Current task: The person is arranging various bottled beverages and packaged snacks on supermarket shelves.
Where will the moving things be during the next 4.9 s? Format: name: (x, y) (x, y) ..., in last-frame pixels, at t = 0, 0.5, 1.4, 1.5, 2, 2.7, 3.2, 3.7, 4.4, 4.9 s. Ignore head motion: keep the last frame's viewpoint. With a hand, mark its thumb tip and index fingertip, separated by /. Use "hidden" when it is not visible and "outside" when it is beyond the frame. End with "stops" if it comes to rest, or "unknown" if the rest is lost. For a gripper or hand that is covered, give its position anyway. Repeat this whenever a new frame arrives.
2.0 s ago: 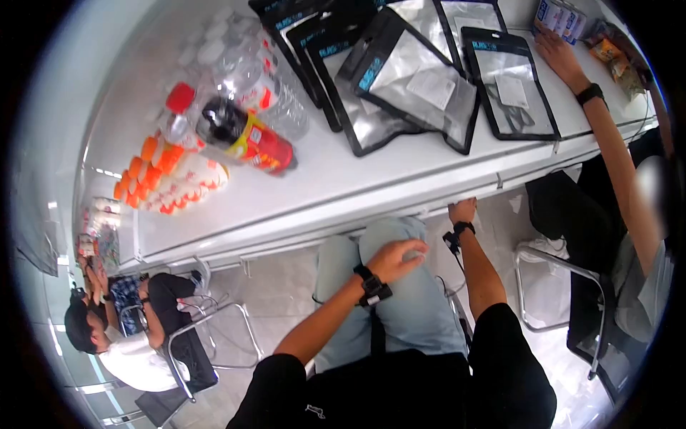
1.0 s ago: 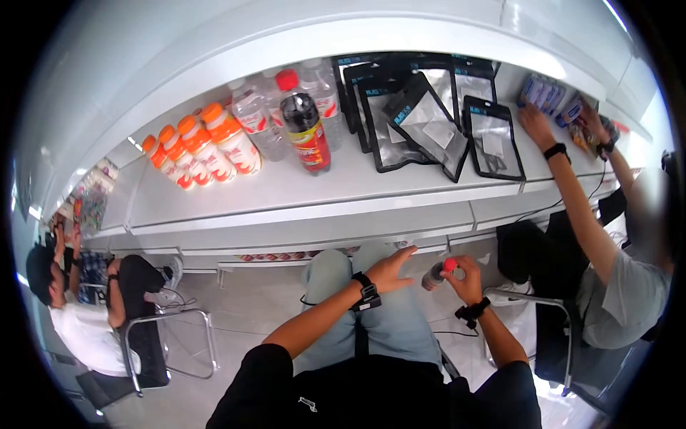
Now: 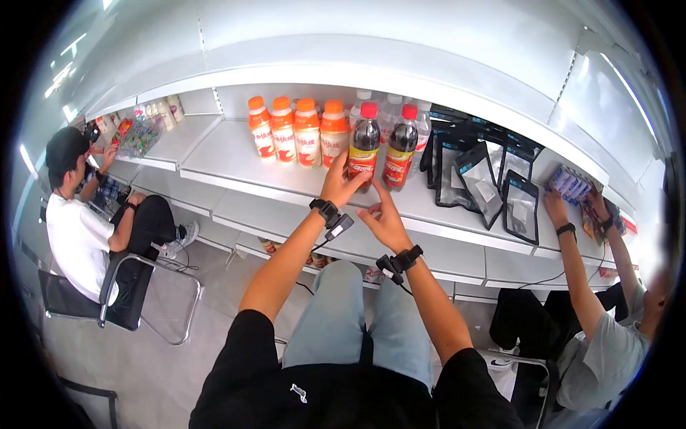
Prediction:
white AD milk bottle with pink cap: hidden hidden hidden hidden (432, 286) (402, 251) (327, 149) (337, 149) (337, 150) (329, 152)
left hand: (367, 175)/(353, 148) (360, 181)/(350, 159) (364, 181)/(348, 156) (363, 182)/(347, 157) (365, 182)/(350, 157) (390, 275)/(395, 233) (335, 173)/(323, 147) (336, 180)/(324, 161) (331, 177)/(320, 160) (322, 181)/(313, 165)
right hand: (358, 214)/(374, 180) (403, 271)/(400, 270) (416, 282)/(425, 279) (416, 282)/(424, 278) (425, 289)/(433, 285) (409, 265)/(417, 229) (328, 206)/(342, 169) (341, 229)/(338, 213) (412, 289)/(422, 280) (405, 277)/(410, 273)

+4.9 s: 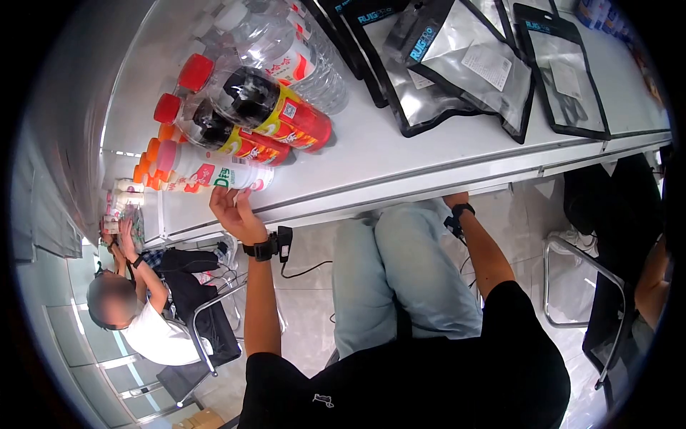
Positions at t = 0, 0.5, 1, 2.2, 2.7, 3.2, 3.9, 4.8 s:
white AD milk bottle with pink cap: hidden (474, 228) (396, 310) (202, 169) (193, 181) stops
white AD milk bottle with pink cap: hidden hidden hidden hidden hidden hidden (448, 202) (181, 327)
left hand: (241, 194)/(221, 185) (240, 193)/(219, 184) (385, 315)/(380, 264) (228, 195)/(206, 180) (353, 272)/(356, 272) (361, 256)/(364, 253) (365, 254)/(369, 251) (250, 282)/(200, 257)
right hand: (439, 188)/(445, 177) (475, 229)/(482, 211) (429, 301)/(427, 250) (299, 265)/(294, 262) (451, 222)/(450, 213) (422, 192)/(424, 182) (445, 204)/(451, 185) (206, 305)/(180, 270)

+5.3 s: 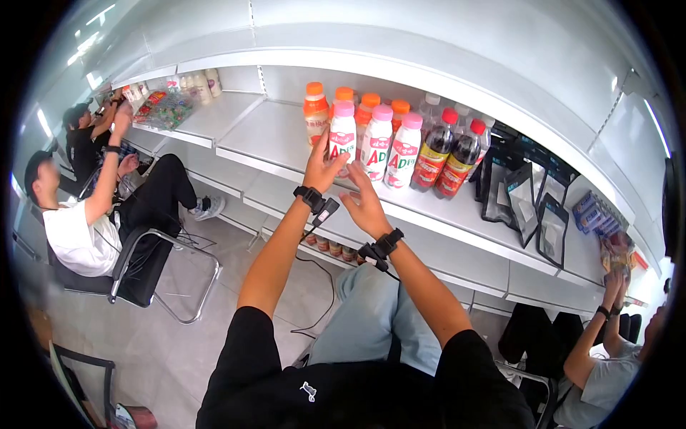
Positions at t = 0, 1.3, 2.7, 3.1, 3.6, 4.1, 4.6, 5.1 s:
white AD milk bottle with pink cap: hidden hidden (402, 278) (357, 219) (308, 133) (317, 137) (317, 143) (317, 143)
left hand: (347, 155)/(328, 126) (339, 168)/(330, 154) (398, 294)/(403, 265) (363, 237)/(352, 207) (310, 141)/(298, 115) (315, 155)/(304, 137) (346, 270)/(350, 263) (374, 262)/(374, 255)
right hand: (342, 195)/(349, 165) (398, 283)/(414, 275) (408, 279)/(407, 268) (360, 222)/(364, 189) (304, 237)/(301, 205) (356, 260)/(351, 247) (357, 281)/(358, 275) (369, 278)/(373, 269)

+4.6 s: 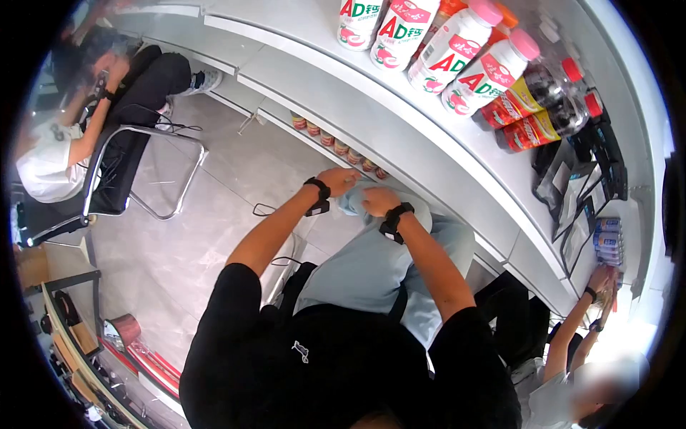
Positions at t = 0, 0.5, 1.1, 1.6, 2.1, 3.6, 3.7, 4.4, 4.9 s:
cola bottle with red cap: hidden hidden hidden (388, 208) (515, 309) (504, 245) (499, 238) (504, 280) (595, 207)
left hand: (352, 183)/(358, 174) (384, 176)/(386, 167) (386, 180)/(387, 173) (381, 213)/(388, 194) (489, 300)/(509, 278) (443, 267)/(450, 204) (442, 263)/(447, 207) (466, 288)/(483, 248) (455, 261)/(474, 233)
right hand: (363, 201)/(364, 192) (376, 199)/(382, 187) (384, 192)/(387, 183) (393, 235)/(399, 195) (452, 286)/(489, 254) (446, 260)/(450, 241) (447, 263)/(452, 245) (448, 278)/(470, 257) (543, 200)/(565, 185)

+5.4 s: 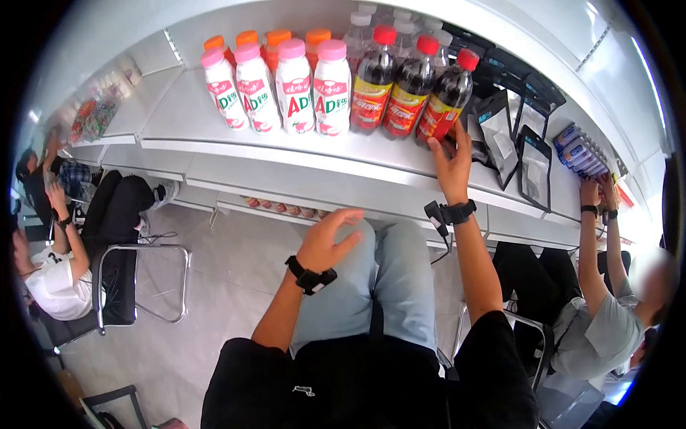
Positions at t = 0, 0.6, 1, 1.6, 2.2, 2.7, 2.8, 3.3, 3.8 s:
left hand: (358, 235)/(360, 211) (321, 232)/(322, 230) (317, 215)/(314, 213) (331, 210)/(326, 203) (347, 210)/(340, 206) (353, 200)/(346, 199) (354, 201)/(347, 200) (344, 207)/(338, 210) (327, 216)/(329, 225)

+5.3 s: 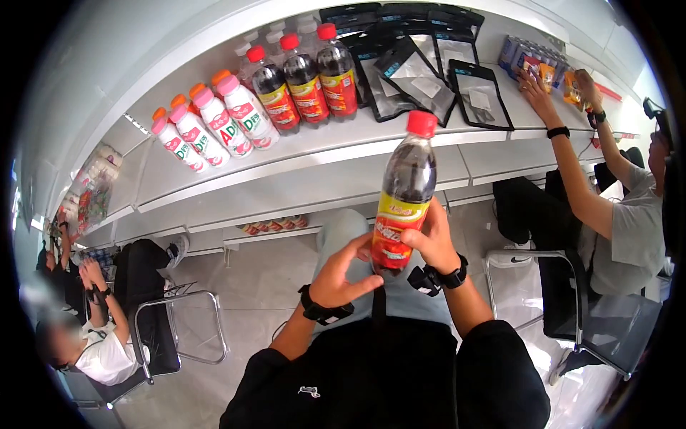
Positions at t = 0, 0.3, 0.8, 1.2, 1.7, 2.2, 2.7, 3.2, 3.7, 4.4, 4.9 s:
cola bottle with red cap: (337, 75) (337, 75) (337, 75) (337, 75) (337, 75) (337, 75) (337, 75) (337, 75) (339, 34) (334, 40) (333, 48)
cola bottle with red cap: (404, 196) (369, 204) (345, 114) (340, 89) (349, 88) (348, 87) (341, 86) (342, 86) (345, 82) (347, 84) (353, 76)
left hand: (379, 278)/(375, 232) (372, 259)/(366, 226) (345, 163)/(331, 133) (341, 137)/(325, 114) (340, 136)/(327, 118) (350, 134)/(324, 108) (365, 130)/(346, 103) (365, 124)/(345, 100) (364, 120)/(330, 97) (361, 120)/(327, 97) (353, 122)/(334, 99)
right hand: (400, 235)/(400, 189) (375, 233)/(384, 188) (355, 164)/(363, 128) (350, 135)/(359, 106) (353, 135)/(366, 104) (368, 102)/(368, 94) (378, 116)/(369, 100) (377, 101)/(366, 94) (355, 89)/(354, 95) (346, 75)/(343, 72) (364, 114)/(369, 92)

